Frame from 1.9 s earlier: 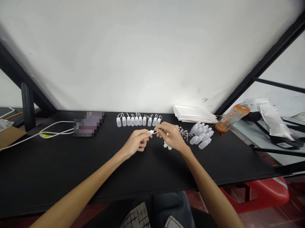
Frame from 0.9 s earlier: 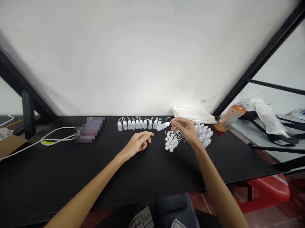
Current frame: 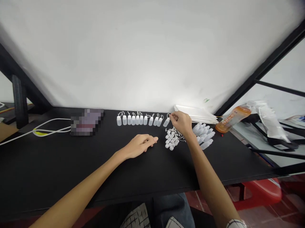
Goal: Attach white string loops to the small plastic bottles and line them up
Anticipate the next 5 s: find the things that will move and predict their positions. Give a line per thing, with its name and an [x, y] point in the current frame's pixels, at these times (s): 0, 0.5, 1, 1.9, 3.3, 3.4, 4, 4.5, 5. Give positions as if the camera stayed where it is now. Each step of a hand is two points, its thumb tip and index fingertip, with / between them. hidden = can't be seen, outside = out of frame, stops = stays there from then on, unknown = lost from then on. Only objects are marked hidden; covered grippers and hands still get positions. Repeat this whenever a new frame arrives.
small translucent plastic bottle: hidden hidden hidden [199, 124] [143, 131] [144, 133] [145, 134] stops
white string loop: hidden hidden hidden hidden hidden hidden [169, 130] [170, 120] [166, 125]
left hand: [157, 138]/[156, 145] [158, 140]/[156, 146] [157, 140]/[155, 146] [157, 139]/[155, 144] [148, 132]/[147, 134] [148, 134]/[147, 135] [149, 136]/[146, 139] stops
right hand: [171, 115]/[171, 118] [168, 116]/[166, 119] [174, 113]/[173, 116] [196, 122]/[198, 123] [178, 117]/[176, 118] [184, 118]/[183, 118] [173, 131]/[171, 132] [173, 121]/[173, 123] [168, 126]/[168, 127]

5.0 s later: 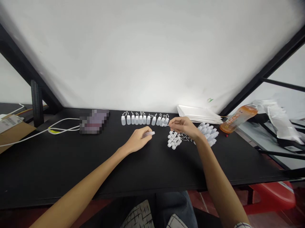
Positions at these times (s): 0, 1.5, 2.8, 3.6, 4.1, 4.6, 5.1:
white string loop: [168, 125] [155, 132] [153, 133] [153, 132] stops
left hand: [151, 135]/[151, 137] [154, 134]/[156, 132] [153, 133]/[156, 135] [153, 129]/[156, 125] [153, 134]/[155, 126] [153, 133]/[155, 134] [153, 134]/[157, 130]
right hand: [170, 126]/[170, 127] [155, 133]/[154, 136] [153, 137]/[149, 134] [152, 134]/[149, 133] [152, 133]/[152, 132] [154, 133]/[154, 131] [154, 132]/[155, 130]

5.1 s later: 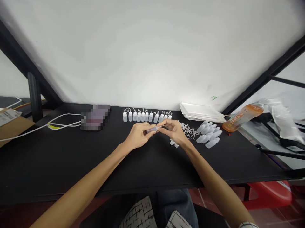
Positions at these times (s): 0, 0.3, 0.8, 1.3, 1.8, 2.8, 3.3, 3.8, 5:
small translucent plastic bottle: [152, 129] [152, 130] [154, 128] [151, 126] [152, 127] [143, 124] [142, 125] [142, 122] [148, 132]
white string loop: [158, 129] [158, 129] [159, 127] [159, 127] [160, 134] [146, 120] [143, 120] hidden [151, 129]
small white bottle cap: hidden hidden hidden hidden hidden hidden hidden [179, 127] [155, 129]
left hand: [156, 131]/[159, 128] [155, 131]/[159, 126] [153, 128]/[159, 125] [154, 127]/[157, 124] [153, 129]/[158, 127] [147, 121]/[147, 122] [144, 122]/[144, 123] [151, 121]/[151, 122] [150, 120]/[149, 129]
right hand: [157, 129]/[157, 127] [158, 129]/[158, 127] [159, 128]/[158, 124] [157, 127]/[155, 124] [155, 128]/[156, 127] [175, 118]/[174, 121] [174, 118]/[174, 124] [181, 126]/[181, 127] [157, 127]/[158, 129]

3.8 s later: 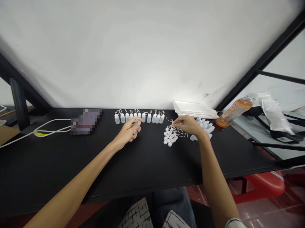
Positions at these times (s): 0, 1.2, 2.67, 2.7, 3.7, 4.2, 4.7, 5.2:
small translucent plastic bottle: [134, 124] [140, 133] [141, 136] [141, 136] [139, 133] [139, 134] [138, 133] [140, 136]
small white bottle cap: [173, 126] [146, 130] [145, 136] [145, 136] [142, 133] [142, 134] [141, 133] [143, 137]
left hand: [143, 121]/[143, 122] [142, 121]/[142, 129] [142, 124]/[140, 132] [142, 124]/[140, 131] [137, 121]/[137, 129] [136, 123]/[137, 128] [135, 121]/[136, 127] [137, 123]/[139, 129]
right hand: [175, 124]/[174, 126] [149, 127]/[150, 129] [144, 130]/[146, 135] [144, 130]/[145, 134] [141, 136]/[141, 134] [142, 136]/[141, 135] [141, 135]/[141, 135] [144, 131]/[145, 139]

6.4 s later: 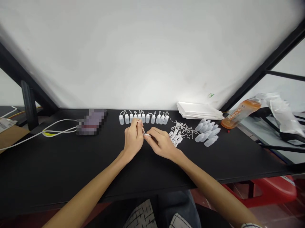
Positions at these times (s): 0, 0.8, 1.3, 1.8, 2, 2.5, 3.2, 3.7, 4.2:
small translucent plastic bottle: [144, 135] [145, 138] [149, 143] [147, 134] [147, 134] [149, 132] stops
white string loop: [143, 130] [147, 132] [149, 133] [153, 127] stops
small white bottle cap: [146, 136] [148, 139] [151, 143] [149, 131] [150, 131] stops
left hand: [140, 121]/[142, 128] [147, 127]/[146, 133] [148, 133]/[147, 139] [154, 131]/[153, 132] [154, 132]/[156, 130] [153, 130]/[158, 128] [155, 130]/[159, 130] [155, 129]/[159, 133] [155, 129]/[156, 135]
right hand: [146, 136]/[147, 141] [154, 127]/[153, 131] [150, 132]/[150, 132] [156, 125]/[155, 127] [160, 123]/[160, 125] [159, 124]/[158, 125] [157, 124]/[157, 127] stops

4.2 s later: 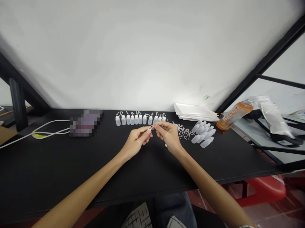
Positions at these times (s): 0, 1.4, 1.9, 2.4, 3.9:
left hand: [153, 130]/[153, 136] [149, 132]/[147, 119] [149, 132]/[150, 128] [147, 135]/[147, 133] [145, 136]/[143, 136]
right hand: [154, 124]/[153, 128] [149, 128]/[149, 133] [155, 122]/[154, 126] [151, 128]/[148, 129] [151, 128]/[148, 130]

